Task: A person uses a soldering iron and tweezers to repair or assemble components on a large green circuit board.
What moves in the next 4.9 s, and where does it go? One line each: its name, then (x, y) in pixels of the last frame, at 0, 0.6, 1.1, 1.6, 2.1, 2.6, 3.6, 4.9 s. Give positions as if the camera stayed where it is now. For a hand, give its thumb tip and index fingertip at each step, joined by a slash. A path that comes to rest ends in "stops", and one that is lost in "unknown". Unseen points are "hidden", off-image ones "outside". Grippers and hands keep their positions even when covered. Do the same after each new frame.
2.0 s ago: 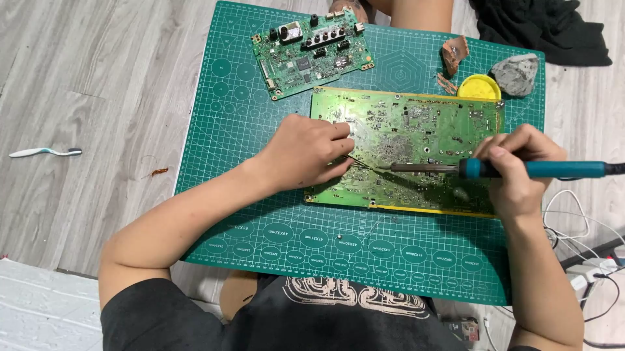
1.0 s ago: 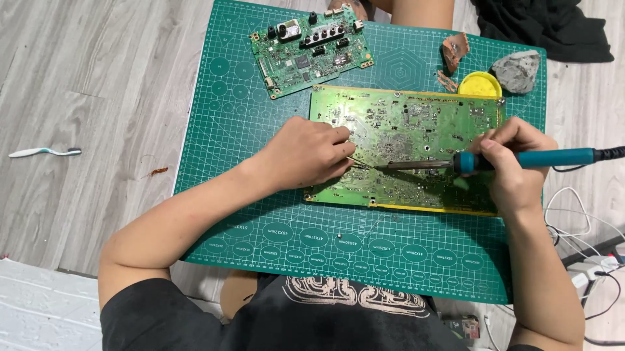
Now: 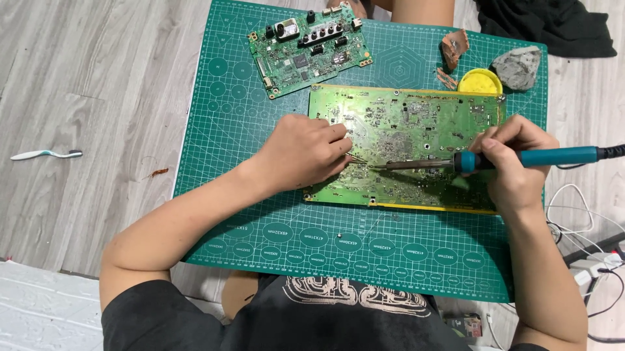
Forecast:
teal soldering iron: (494, 160) (487, 158) (490, 162) (482, 195) (486, 188) (485, 187) (486, 185) (491, 179)
metal tweezers: (348, 155) (349, 158) (348, 155) (350, 158) (354, 166) (354, 170) (354, 166) (348, 162)
left hand: (346, 150)/(334, 149) (345, 151)/(332, 151) (349, 154)/(332, 151) (348, 156)/(334, 153) (350, 160)/(334, 162) (347, 163)/(334, 167) (349, 161)/(340, 159) (346, 164)/(344, 166)
right hand: (487, 142)/(498, 150) (478, 142)/(486, 149) (483, 146)/(490, 154) (468, 180)/(499, 199) (473, 173)/(492, 186) (472, 173)/(491, 184) (474, 170)/(495, 180) (479, 161)/(500, 173)

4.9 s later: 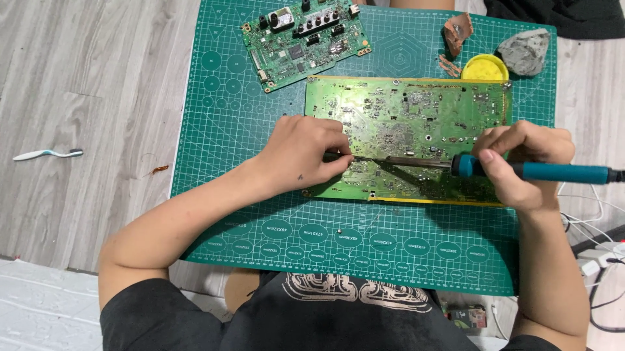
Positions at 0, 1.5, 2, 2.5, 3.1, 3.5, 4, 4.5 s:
teal soldering iron: (493, 169) (481, 196) (491, 149) (480, 200) (458, 234) (477, 205) (491, 142) (490, 141)
metal tweezers: (344, 154) (339, 134) (339, 134) (340, 136) (341, 136) (339, 135) (340, 125) (339, 121)
left hand: (342, 156)/(339, 158) (341, 131)/(335, 132) (341, 131)/(333, 131) (341, 133)/(333, 133) (342, 135)/(333, 134) (339, 132)/(333, 133) (339, 125)/(338, 123) (340, 120)/(335, 117)
right hand: (481, 150)/(502, 162) (458, 184)/(486, 199) (476, 134)/(486, 144) (451, 193)/(473, 199) (436, 207)/(454, 231) (455, 190)/(474, 207) (476, 122)/(488, 134) (475, 121)/(486, 133)

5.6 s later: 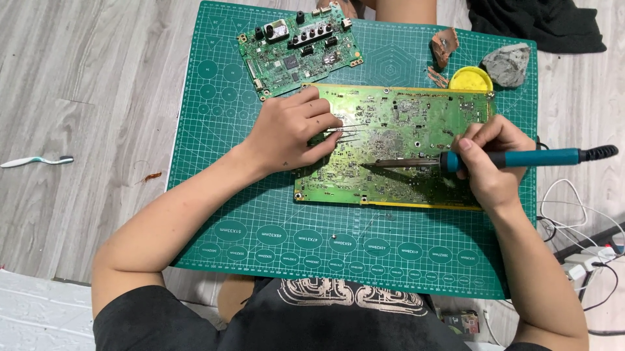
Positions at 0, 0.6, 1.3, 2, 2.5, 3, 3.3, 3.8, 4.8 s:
teal soldering iron: (478, 160) (479, 155) (473, 128) (469, 116) (474, 123) (508, 108) (510, 108) (509, 108) (524, 108)
right hand: (463, 139)/(480, 152) (458, 139)/(475, 151) (456, 133)/(467, 123) (458, 122)/(457, 113) (467, 127)/(464, 116) (508, 106)/(499, 101) (509, 105)/(500, 97) (505, 106)/(500, 98) (528, 102)/(517, 99)

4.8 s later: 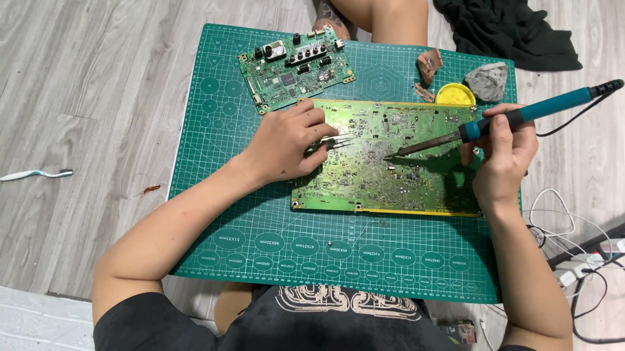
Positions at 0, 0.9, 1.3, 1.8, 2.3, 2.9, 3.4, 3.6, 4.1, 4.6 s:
teal soldering iron: (498, 122) (495, 119) (492, 117) (470, 143) (491, 137) (474, 136) (451, 142) (453, 141) (459, 142) (461, 143)
metal tweezers: (328, 138) (328, 140) (334, 132) (339, 127) (334, 125) (331, 123) stops
left hand: (324, 143)/(332, 131) (327, 143)/(332, 134) (332, 134)/(334, 129) (336, 119)/(323, 130) (332, 118)/(321, 127) (330, 120)/(322, 122) stops
right hand: (501, 116)/(491, 114) (492, 113)/(486, 113) (485, 113)/(486, 109) (476, 114)/(466, 135) (477, 112)/(484, 131) (476, 108)/(469, 127) (452, 122)/(438, 136) (456, 121)/(443, 136) (459, 123)/(446, 136) (462, 125)/(447, 138)

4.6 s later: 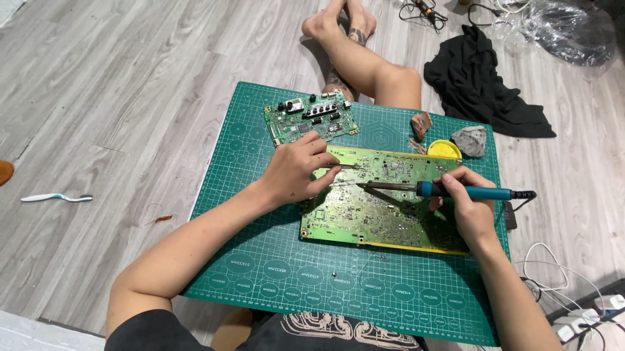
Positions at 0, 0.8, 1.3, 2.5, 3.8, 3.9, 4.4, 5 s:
teal soldering iron: (444, 190) (445, 191) (444, 191) (449, 186) (409, 187) stops
metal tweezers: (339, 166) (338, 162) (338, 162) (336, 148) (324, 143) stops
left hand: (337, 166)/(331, 166) (337, 163)/(333, 161) (337, 162)/(333, 161) (324, 145)/(336, 147) (318, 143)/(318, 142) stops
right hand: (444, 175)/(433, 186) (444, 175)/(433, 183) (444, 175)/(433, 183) (457, 165)/(444, 178) (423, 186)/(406, 176) stops

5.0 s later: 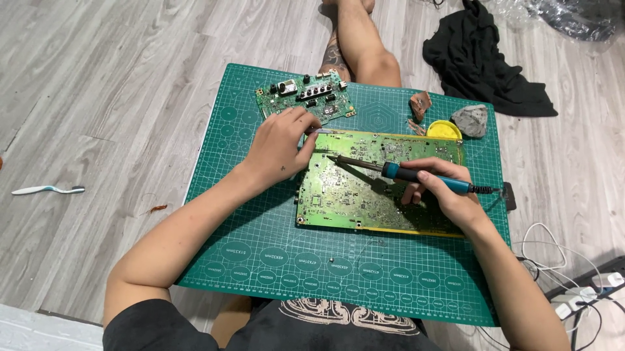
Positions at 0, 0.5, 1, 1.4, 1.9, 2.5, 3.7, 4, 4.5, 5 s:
teal soldering iron: (408, 175) (408, 174) (408, 172) (410, 170) (419, 170) (437, 179) stops
metal tweezers: (319, 130) (319, 129) (321, 131) (322, 130) (323, 133) (323, 136) (328, 140) stops
left hand: (315, 132)/(317, 130) (314, 133)/(317, 128) (315, 134)/(317, 129) (314, 132)/(316, 130) (315, 135)/(315, 133) (316, 137)/(318, 136) (322, 141)/(321, 139) stops
right hand: (423, 173)/(405, 163) (421, 172)/(404, 162) (423, 173)/(406, 162) (424, 172)/(409, 161) (426, 170)/(415, 159) (430, 165)/(425, 173) (434, 166)/(429, 175) (435, 167)/(433, 177) (434, 166)/(432, 176) (430, 167)/(427, 178)

